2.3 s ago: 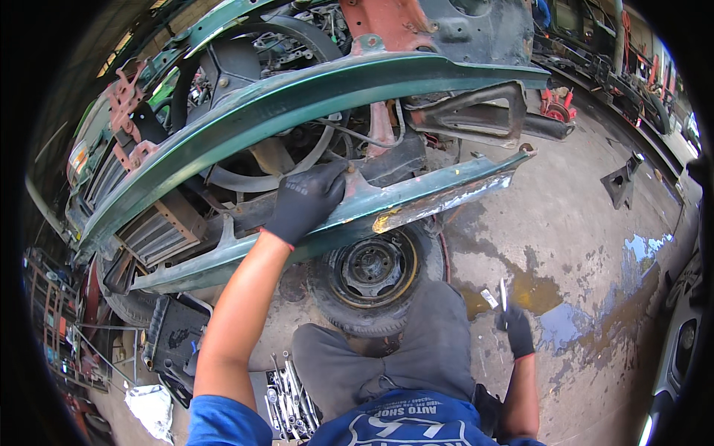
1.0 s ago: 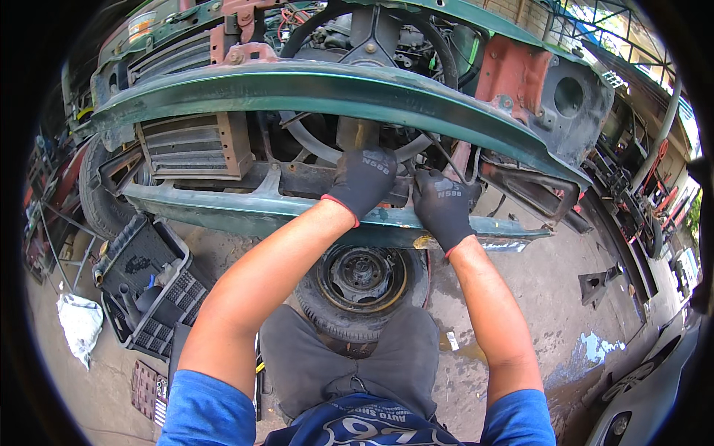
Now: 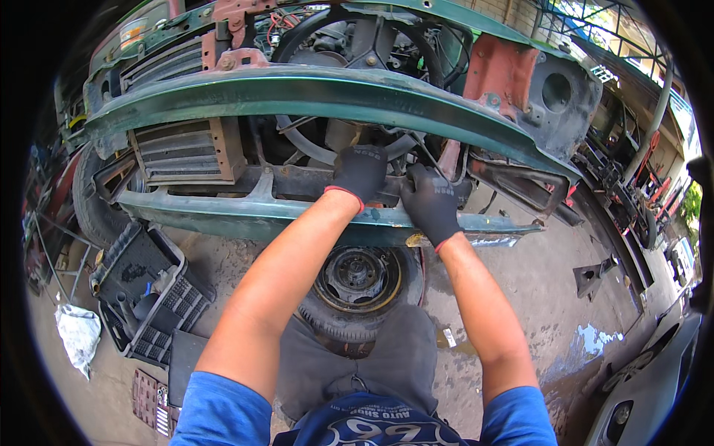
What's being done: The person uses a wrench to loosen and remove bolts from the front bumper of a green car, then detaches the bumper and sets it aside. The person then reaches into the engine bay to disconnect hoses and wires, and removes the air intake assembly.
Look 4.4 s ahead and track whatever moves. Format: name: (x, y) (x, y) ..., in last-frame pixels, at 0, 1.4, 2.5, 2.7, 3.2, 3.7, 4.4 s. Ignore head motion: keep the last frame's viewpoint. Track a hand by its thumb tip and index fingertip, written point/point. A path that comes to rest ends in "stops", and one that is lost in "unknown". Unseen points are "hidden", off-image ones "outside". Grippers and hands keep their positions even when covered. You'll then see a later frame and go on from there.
small rusty bolt: hidden hidden (385, 285) (383, 297) (364, 301) (356, 304) (354, 314)
left hand: (380, 163)/(374, 161) (393, 160)/(387, 157) (375, 274)/(376, 282) (341, 262)/(364, 268) (359, 297)/(364, 270) (344, 296)/(350, 274) (342, 308)/(350, 288)
right hand: (408, 183)/(411, 175) (413, 190)/(414, 183) (392, 295)/(390, 279) (388, 308)/(388, 293) (373, 312)/(375, 301) (363, 319)/(364, 303) (363, 326)/(364, 311)

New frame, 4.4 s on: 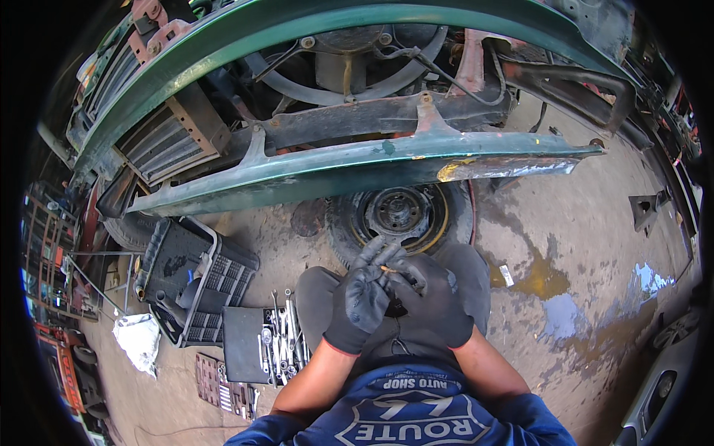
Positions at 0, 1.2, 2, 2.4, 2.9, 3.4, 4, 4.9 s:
small rusty bolt: (387, 270) (384, 277) (383, 278) (386, 281) (387, 281) (391, 276) (388, 288) hidden
left hand: (371, 265)/(382, 238) (366, 277)/(365, 236) (373, 276)/(361, 238) (373, 282)/(368, 243) (375, 287)/(376, 249) (378, 289)/(376, 262) (370, 293)/(376, 281) (394, 321)/(393, 283)
right hand: (398, 284)/(397, 266) (391, 288)/(397, 275) (390, 291)/(397, 275) (394, 291)/(394, 280) (396, 282)/(388, 289) (406, 276)/(394, 281) (397, 296)/(399, 282) (409, 296)/(407, 289)

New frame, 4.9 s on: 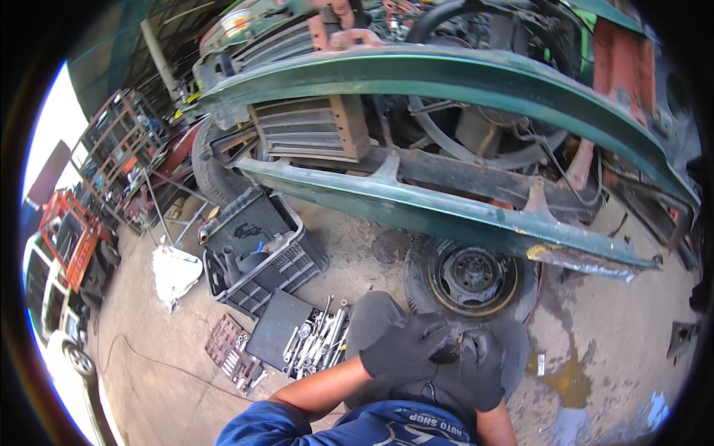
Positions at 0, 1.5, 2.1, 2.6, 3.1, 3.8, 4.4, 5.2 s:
grey radiator fan shroud assembly: (485, 117) (485, 117) (485, 117) (485, 117) (494, 112) (479, 166) (487, 156) (464, 79)
left hand: (440, 361)/(454, 329) (610, 275)/(586, 269) outside (256, 2)/(250, 3) outside (480, 40)/(469, 67) (481, 21)/(476, 28) outside
right hand: (464, 344)/(465, 338) (628, 287)/(614, 269) (630, 194)/(605, 197) (646, 134)/(628, 175) unknown

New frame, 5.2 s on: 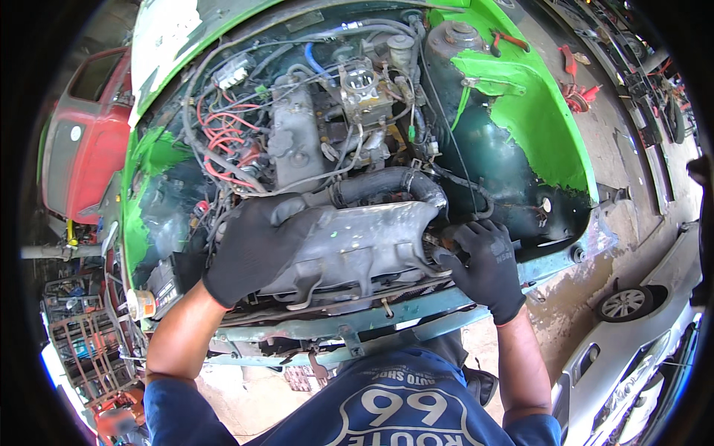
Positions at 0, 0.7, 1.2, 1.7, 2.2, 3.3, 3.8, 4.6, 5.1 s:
grey radiator fan shroud assembly: (351, 248) (357, 230) (360, 226) (353, 239) (365, 277) (390, 251) (355, 210) (321, 174) (350, 209)
left hand: (314, 219)/(303, 231) (336, 210)/(307, 216) (349, 203)/(320, 201) (311, 210)/(297, 219) (317, 231)/(300, 241) (321, 166)/(309, 180) (295, 128)/(287, 156) (274, 102)/(277, 101) (318, 176)/(294, 201)
right hand: (440, 259)/(452, 234) (385, 308)/(393, 287) (390, 312)/(389, 294) (453, 277)/(466, 237) (424, 180)/(421, 164) (424, 149)/(418, 144) (476, 135)/(461, 131) (510, 327)/(511, 315) (439, 286)/(435, 277)

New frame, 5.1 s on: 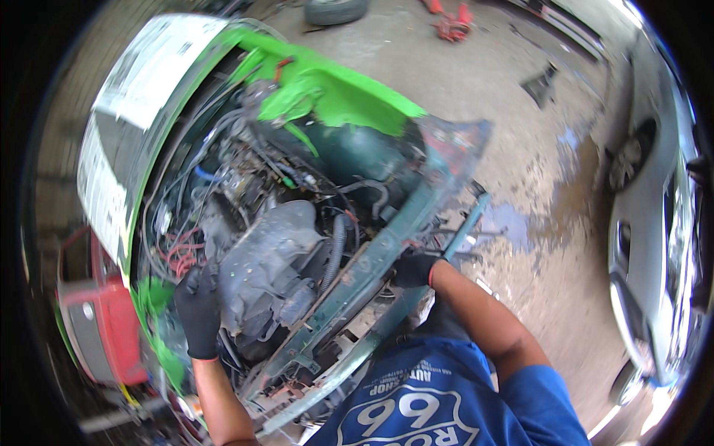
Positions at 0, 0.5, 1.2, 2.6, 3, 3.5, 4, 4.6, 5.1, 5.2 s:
grey radiator fan shroud assembly: (268, 268) (293, 299) (288, 295) (292, 250) stops
left hand: (208, 265)/(207, 286) (220, 303)/(222, 317) (220, 298)/(222, 311) (363, 214)/(365, 204) (370, 241)/(367, 239) (370, 254)/(369, 251) (366, 250)/(368, 250) (379, 243)/(385, 240) (390, 246)/(393, 251) (384, 250)/(388, 254)
right hand: (395, 281)/(391, 275) (412, 279)/(406, 259) (424, 283)/(419, 262) (401, 275)/(395, 259) (407, 269)/(405, 255) (415, 257)/(415, 244) (415, 261)/(415, 247) (410, 271)/(410, 256) (406, 274)/(405, 259) (404, 275)/(404, 260)

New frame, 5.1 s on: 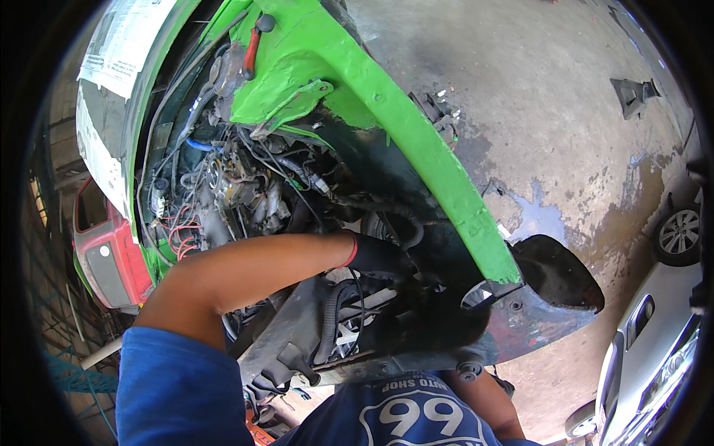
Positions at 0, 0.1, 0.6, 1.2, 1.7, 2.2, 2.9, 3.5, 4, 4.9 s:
grey radiator fan shroud assembly: (284, 334) (284, 334) (284, 334) (284, 334) (284, 334) (284, 334) (284, 334) (284, 334) (284, 334) (252, 360)
left hand: (408, 290)/(412, 286) (401, 288)/(406, 285) (382, 286)/(385, 281) (382, 281)/(384, 271) (382, 274)/(378, 267) (378, 272)/(372, 272) (384, 283)/(388, 269) (357, 243)/(364, 222) (346, 244)/(356, 218) (258, 368)/(214, 349)
right hand: (420, 305)/(425, 285) (418, 306)/(423, 286) (410, 308)/(415, 287) (398, 309)/(402, 288) (389, 310)/(393, 288) (388, 312)/(392, 290) (377, 311)/(382, 287) (381, 314)/(385, 291) (382, 314)/(381, 292) (292, 384)/(227, 368)

